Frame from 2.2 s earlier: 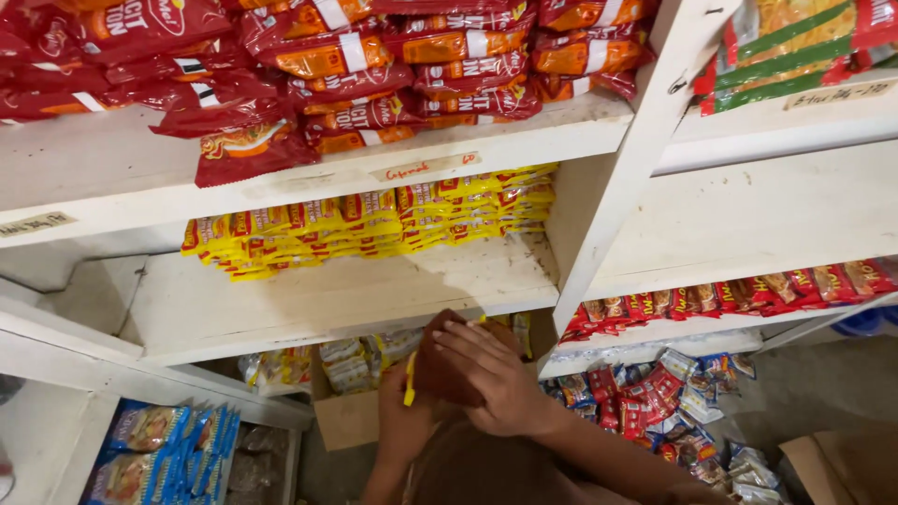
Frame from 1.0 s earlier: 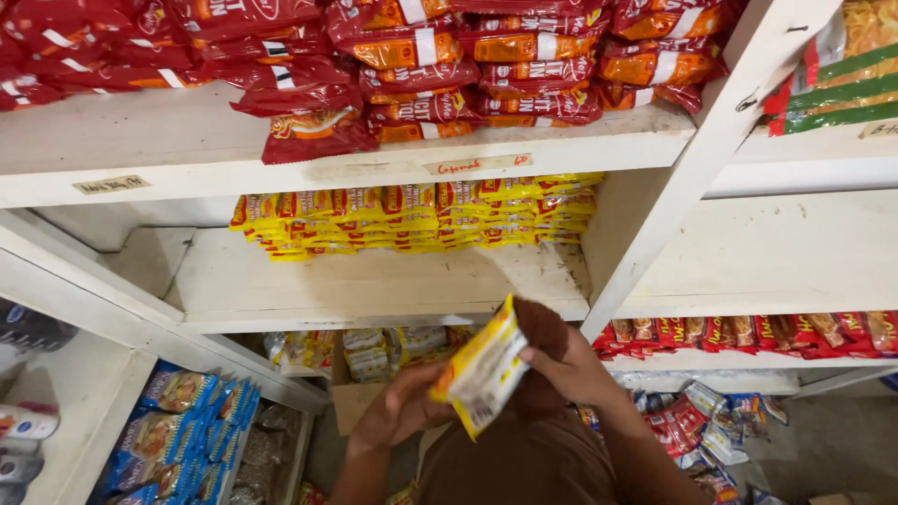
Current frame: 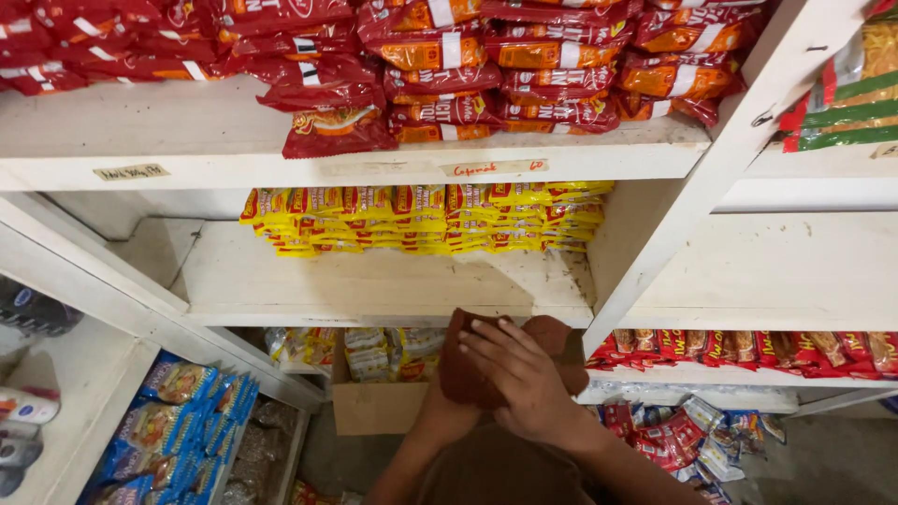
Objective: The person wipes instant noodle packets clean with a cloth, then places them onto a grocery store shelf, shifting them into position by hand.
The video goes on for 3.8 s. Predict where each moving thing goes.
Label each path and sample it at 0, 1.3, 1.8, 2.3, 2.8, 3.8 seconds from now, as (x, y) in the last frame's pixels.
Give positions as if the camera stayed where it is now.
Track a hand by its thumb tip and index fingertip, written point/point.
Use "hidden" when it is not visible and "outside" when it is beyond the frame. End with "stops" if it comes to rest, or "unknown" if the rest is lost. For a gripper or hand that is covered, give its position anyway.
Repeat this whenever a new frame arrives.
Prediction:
yellow instant noodle packet: hidden hidden (489, 371) (444, 335) (457, 322) (466, 298)
brown cloth: (484, 359) (494, 371) (516, 356) (511, 331) (524, 367) (517, 332)
left hand: (491, 381)/(482, 347) (514, 392)/(507, 345) (504, 386)/(496, 348) (447, 339)/(443, 317) (421, 293)/(427, 288) (460, 317)/(445, 324)
right hand: (489, 392)/(465, 349) (504, 391)/(489, 354) (522, 363)/(510, 328) (515, 334)/(511, 296) (501, 391)/(515, 330) (497, 320)/(497, 303)

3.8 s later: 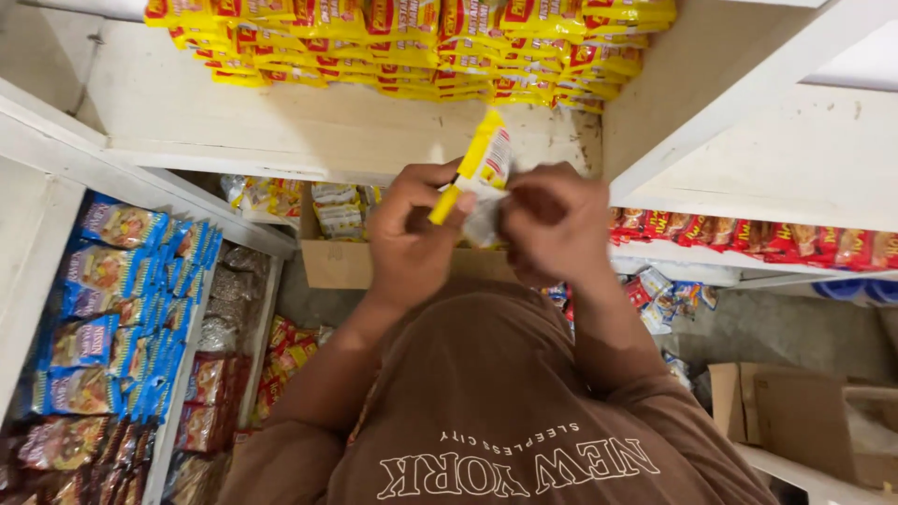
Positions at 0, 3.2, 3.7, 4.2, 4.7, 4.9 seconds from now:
yellow instant noodle packet: (477, 175) (701, 202) (698, 214) (602, 210) (531, 246) (548, 229)
brown cloth: (533, 224) hidden hidden hidden (624, 227) (642, 235)
left hand: (468, 200)/(446, 208) (581, 89)/(617, 64) (661, 172)/(628, 134) (543, 172)/(526, 148) (476, 235)/(490, 219) (481, 207)/(485, 191)

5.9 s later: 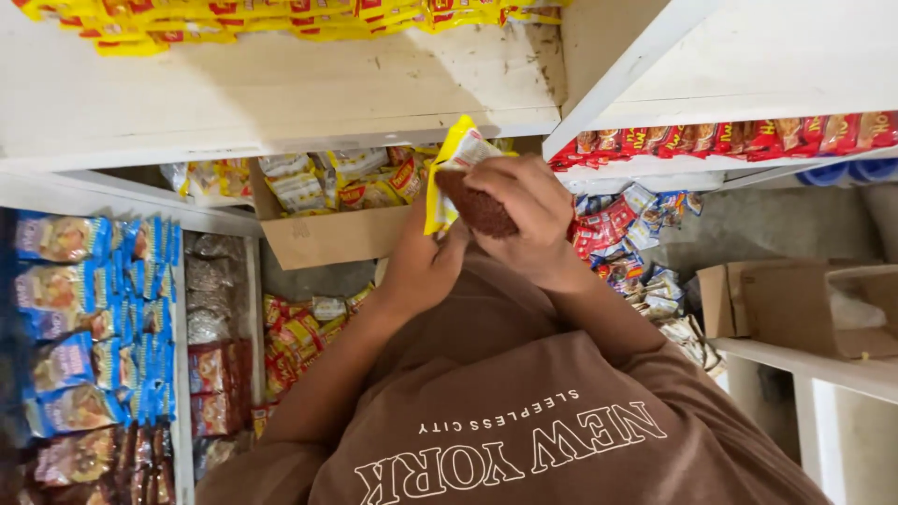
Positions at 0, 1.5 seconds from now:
brown cloth: (480, 203) (446, 220)
left hand: (462, 220)/(455, 176) (459, 251)/(457, 216)
right hand: (466, 196)/(477, 174) (436, 214)/(444, 193)

